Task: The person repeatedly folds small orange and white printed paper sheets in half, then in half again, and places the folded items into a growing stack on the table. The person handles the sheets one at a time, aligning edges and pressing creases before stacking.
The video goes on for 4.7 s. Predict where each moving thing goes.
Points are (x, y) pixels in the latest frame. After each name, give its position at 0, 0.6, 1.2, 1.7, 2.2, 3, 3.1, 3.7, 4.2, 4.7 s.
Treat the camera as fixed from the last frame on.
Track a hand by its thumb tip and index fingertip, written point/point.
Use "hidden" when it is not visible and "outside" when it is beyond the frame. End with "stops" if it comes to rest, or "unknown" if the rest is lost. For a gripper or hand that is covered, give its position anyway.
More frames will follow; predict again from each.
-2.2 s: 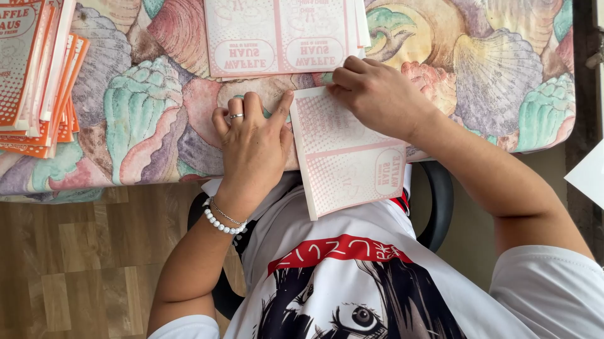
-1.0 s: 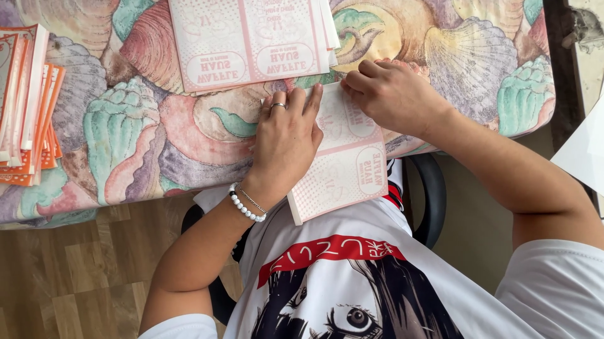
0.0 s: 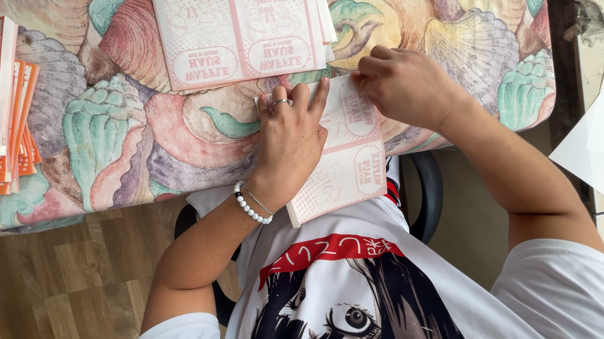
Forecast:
orange and white printed paper sheet: (328, 150) (329, 147) (326, 151) (339, 138) (330, 116) (333, 114) (333, 112) (338, 106) (337, 125) (309, 156)
left hand: (318, 125)/(327, 80) (319, 124)/(324, 78) (305, 93)/(312, 94) (322, 83)/(328, 45) (269, 101)/(245, 69) (253, 113)/(233, 72) (251, 112)/(234, 71) (258, 124)/(262, 108) (259, 116)/(258, 109) (282, 120)/(295, 131)
right hand: (359, 82)/(371, 88) (406, 66)/(369, 71) (389, 80)/(368, 65) (355, 119)/(382, 36) (356, 96)/(373, 47) (356, 93)/(373, 55) (359, 93)/(375, 58) (363, 85)/(391, 53) (386, 96)/(409, 43) (335, 164)/(302, 98)

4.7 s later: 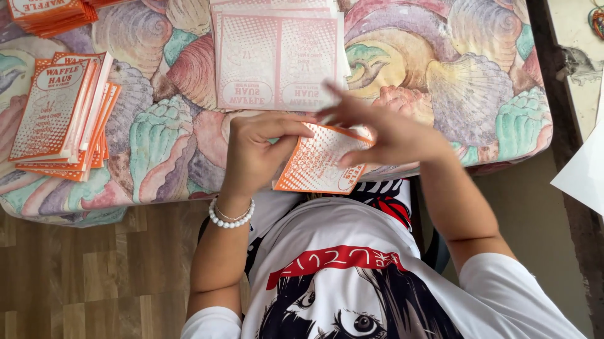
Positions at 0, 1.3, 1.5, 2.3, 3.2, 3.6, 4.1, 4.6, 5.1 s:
orange and white printed paper sheet: (323, 158) (306, 152) (309, 154) (328, 158) (337, 163) (344, 172) (343, 167) (340, 172) (333, 181)
left hand: (303, 127)/(313, 135) (281, 154)/(241, 120) (280, 156)/(253, 124) (297, 158)/(281, 120) (312, 148)/(310, 129) (322, 152)/(319, 128) (320, 152)/(317, 131) (317, 149)/(314, 139) (323, 150)/(320, 145)
right hand: (344, 167)/(320, 113) (326, 165)/(337, 145) (333, 172)/(328, 160) (341, 196)/(340, 166) (352, 196)/(359, 178) (376, 207)/(354, 172) (365, 153)/(368, 131) (356, 188)/(358, 133) (351, 157)/(352, 152)

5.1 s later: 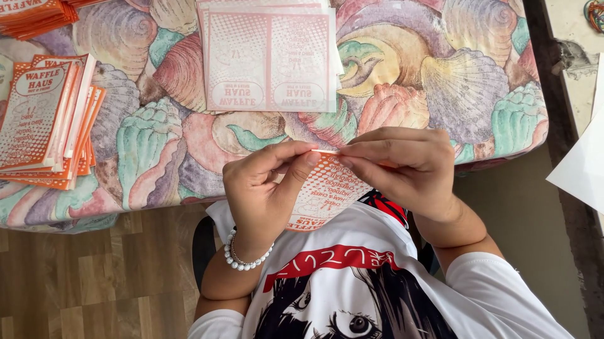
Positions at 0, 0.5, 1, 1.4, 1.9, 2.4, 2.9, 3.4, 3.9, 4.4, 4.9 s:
orange and white printed paper sheet: (326, 186) (328, 190) (335, 192) (319, 129) (334, 133) (333, 128) stops
left hand: (314, 154)/(312, 149) (293, 165)/(290, 161) (289, 157)/(290, 157) (277, 117)/(276, 118) (266, 146)/(265, 135) (301, 153)/(304, 126) (310, 169)/(298, 134) stops
right hand: (343, 161)/(344, 156) (376, 181)/(377, 173) (382, 135)/(375, 143) (292, 165)/(306, 136) (330, 157)/(335, 158) (340, 152)/(333, 156) (335, 153)/(332, 156) (322, 149)/(314, 127) (330, 116)/(330, 105) (361, 136)/(359, 120) (377, 139)/(365, 140)

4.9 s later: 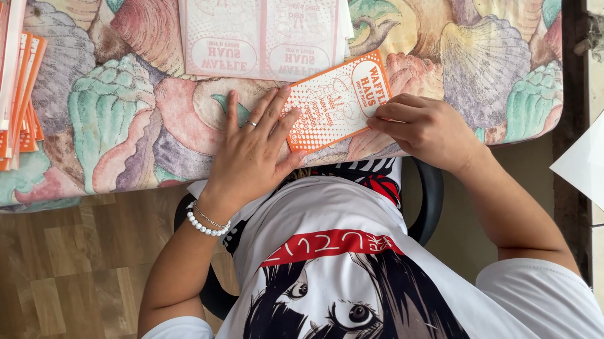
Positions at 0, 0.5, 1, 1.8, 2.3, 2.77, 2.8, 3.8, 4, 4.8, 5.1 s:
orange and white printed paper sheet: (337, 103) (335, 104) (336, 104) (332, 107) (296, 96) outside outside outside stops
orange and white printed paper sheet: (262, 33) (262, 33) (262, 33) (262, 33) (262, 33) (262, 33) (262, 33) (262, 33) outside outside outside
left hand: (307, 152)/(299, 111) (305, 156)/(298, 116) (305, 153)/(297, 117) (301, 124)/(290, 107) (243, 122)/(230, 87) outside outside outside outside (248, 68)/(246, 48) (243, 43)/(240, 41)
right hand: (386, 121)/(372, 121) (346, 134)/(328, 84) (330, 97)/(322, 71) (371, 116)/(371, 85) (384, 106)/(384, 75) (371, 88)/(368, 58) (366, 84)/(364, 52) (273, 65)/(269, 43) (270, 64)/(265, 52) (293, 14)/(285, 23) (277, 63)/(269, 41)

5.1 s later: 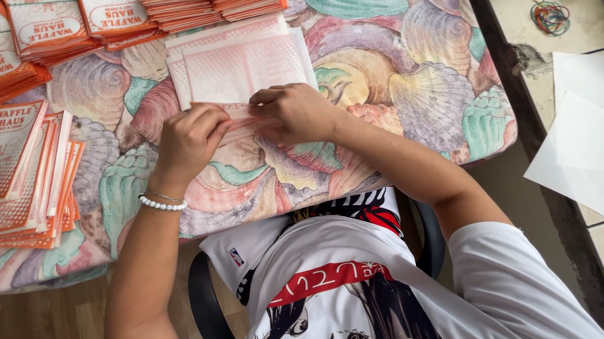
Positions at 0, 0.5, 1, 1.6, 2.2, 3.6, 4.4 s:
orange and white printed paper sheet: (245, 83) (244, 53) (247, 71) (241, 82) (234, 50) (272, 155) (279, 155)
left hand: (230, 121)/(229, 120) (239, 133)/(235, 119) (234, 122)/(232, 126) (234, 112)/(229, 114) (234, 119)/(219, 115) (203, 170)/(201, 154) (201, 176)/(215, 172)
right hand: (258, 132)/(250, 116) (283, 64)/(283, 60) (273, 82)/(271, 80) (261, 107)/(251, 99) (281, 59)/(269, 52) (320, 145)/(347, 95) (332, 139)/(365, 98)

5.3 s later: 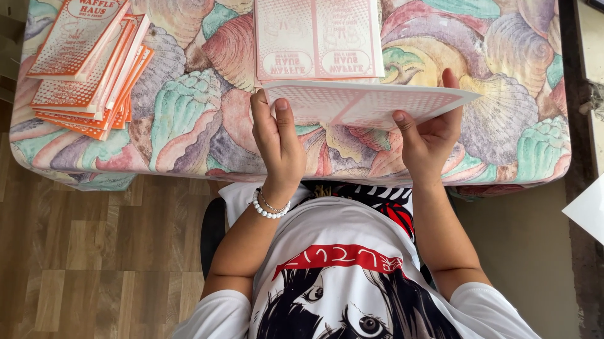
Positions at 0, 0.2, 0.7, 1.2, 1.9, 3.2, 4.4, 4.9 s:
orange and white printed paper sheet: (354, 104) (355, 97) (359, 96) (359, 93) (359, 93) (359, 150) stops
left hand: (277, 103)/(283, 104) (280, 102)/(287, 98) (279, 105)/(288, 100) (280, 100)/(291, 100) (283, 100)/(290, 98) (295, 118)/(301, 117) (304, 120)/(297, 128) (299, 108)/(291, 123)
right hand: (397, 111)/(454, 74) (396, 109)/(452, 71) (401, 102)/(458, 64) (402, 102)/(455, 65) (413, 97)/(506, 62) (343, 109)/(338, 105) (349, 113)/(355, 118) (344, 120)/(327, 113)

